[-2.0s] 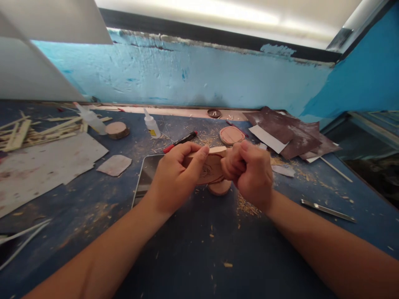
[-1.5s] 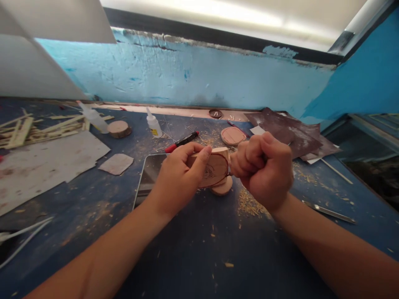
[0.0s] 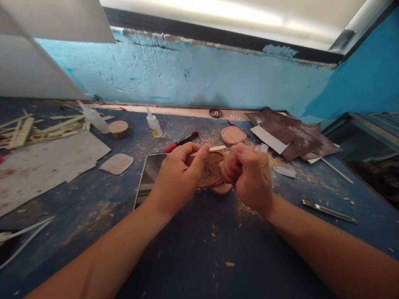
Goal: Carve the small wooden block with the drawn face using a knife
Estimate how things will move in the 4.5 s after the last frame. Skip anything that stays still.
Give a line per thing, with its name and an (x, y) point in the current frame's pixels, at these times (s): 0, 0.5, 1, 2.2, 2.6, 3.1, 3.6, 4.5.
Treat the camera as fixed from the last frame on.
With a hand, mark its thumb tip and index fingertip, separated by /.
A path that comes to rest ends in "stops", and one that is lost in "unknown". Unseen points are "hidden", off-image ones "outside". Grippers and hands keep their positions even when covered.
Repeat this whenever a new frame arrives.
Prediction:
wooden block with drawn face: (209, 168) (203, 165) (207, 178) (212, 184) stops
wooden-handled carving knife: hidden (234, 172) (255, 171) (225, 170) (238, 170) (238, 172) (224, 162) (231, 172)
left hand: (212, 148)/(210, 158) (226, 168)/(201, 151) (223, 201)/(205, 166) (227, 197)/(211, 177) (224, 201)/(210, 178) (224, 201)/(210, 182) stops
right hand: (237, 142)/(242, 176) (237, 152)/(238, 172) (255, 171)/(243, 172) (227, 171)/(220, 179) (238, 170)/(227, 169) (237, 172)/(224, 175) (222, 163)/(214, 165) (232, 172)/(220, 174)

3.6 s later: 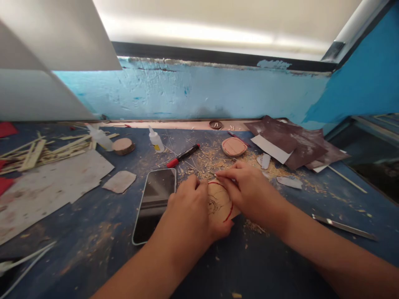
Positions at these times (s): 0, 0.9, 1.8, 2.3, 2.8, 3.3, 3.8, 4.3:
wooden block with drawn face: (216, 202) (216, 203) (219, 204) (219, 204) (221, 206) (221, 205) (225, 209) (224, 207)
wooden-handled carving knife: (226, 177) (234, 187) (246, 186) (232, 187) (245, 186) (241, 190) (249, 189) (241, 191)
left hand: (229, 219)/(215, 197) (228, 218)/(215, 196) (230, 225)/(215, 196) (230, 222)/(217, 198) (234, 230)/(218, 201) (232, 226)/(219, 197) (235, 231)/(221, 204) (235, 229)/(222, 200)
right hand: (224, 178)/(216, 180) (234, 188)/(223, 190) (240, 186)/(230, 190) (234, 190)/(224, 191) (238, 184)/(229, 186) (239, 190)/(228, 192) (243, 187)/(233, 192) (241, 191)/(231, 196)

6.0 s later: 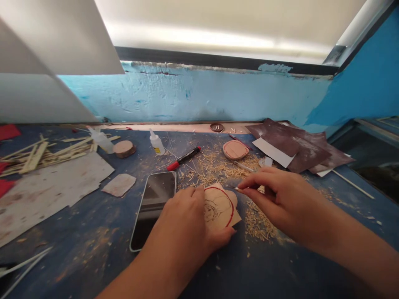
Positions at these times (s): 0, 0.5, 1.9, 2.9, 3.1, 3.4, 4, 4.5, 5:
wooden-handled carving knife: (255, 190) (245, 196) (250, 199) (246, 197) (246, 197) (247, 198) (232, 189) (246, 199) (238, 192)
left hand: (227, 226)/(211, 202) (228, 227)/(214, 204) (228, 231)/(209, 211) (228, 229)/(210, 210) (228, 231)/(211, 210) (228, 230)/(211, 209) (228, 230)/(213, 208) (230, 231)/(211, 211) (228, 229)/(213, 208)
right hand: (249, 189)/(240, 192) (245, 194)/(237, 201) (251, 196)/(243, 204) (246, 197)/(239, 204) (249, 198)/(239, 204) (250, 198)/(240, 204) (231, 189)/(225, 194) (247, 197)/(238, 205) (235, 192)/(228, 198)

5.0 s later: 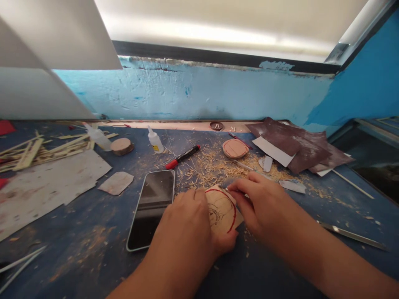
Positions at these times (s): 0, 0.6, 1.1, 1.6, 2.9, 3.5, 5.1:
wooden block with drawn face: (217, 210) (218, 212) (220, 215) (221, 214) hidden (209, 192) (212, 187)
wooden-handled carving knife: (238, 192) (249, 197) (232, 191) (247, 199) (228, 190) (253, 162) (247, 179)
right hand: (234, 191)/(228, 198) (247, 196)/(238, 206) (233, 190)/(225, 195) (244, 197)/(240, 214) (230, 191)/(221, 194) (252, 160)/(257, 151) (239, 177)/(249, 172)

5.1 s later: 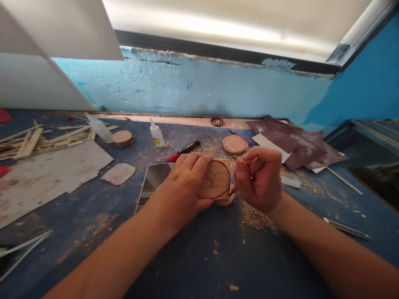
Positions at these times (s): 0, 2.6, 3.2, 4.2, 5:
wooden-handled carving knife: (248, 170) (235, 188) (248, 171) (232, 189) (232, 188)
right hand: (240, 168)/(250, 163) (233, 173)/(249, 170) (235, 167)/(240, 155) (262, 148)/(271, 184) (256, 153)/(269, 188)

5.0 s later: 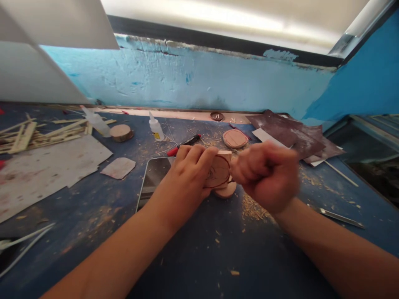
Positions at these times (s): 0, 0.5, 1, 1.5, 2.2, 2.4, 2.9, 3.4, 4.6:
wooden block with drawn face: (214, 170) (215, 171) (211, 173) (216, 188) (217, 188) (217, 188) (217, 188) (217, 188) (220, 188)
wooden-handled carving knife: (232, 180) (235, 181) hidden hidden hidden hidden hidden hidden (262, 154)
left hand: (205, 183)/(220, 158) (206, 184)/(218, 156) (205, 186)/(213, 152) (208, 165)/(190, 156) (182, 177)/(160, 162) (163, 192)/(159, 162) (170, 171)/(160, 160) (171, 175)/(153, 163) (218, 204)/(216, 165)
right hand: (256, 145)/(269, 179) (254, 147)/(266, 180) (256, 152)/(262, 182) (225, 172)/(222, 172) (225, 172)/(223, 173) (225, 172)/(223, 173) (225, 172)/(223, 173) (225, 171)/(222, 173) (263, 134)/(254, 161)

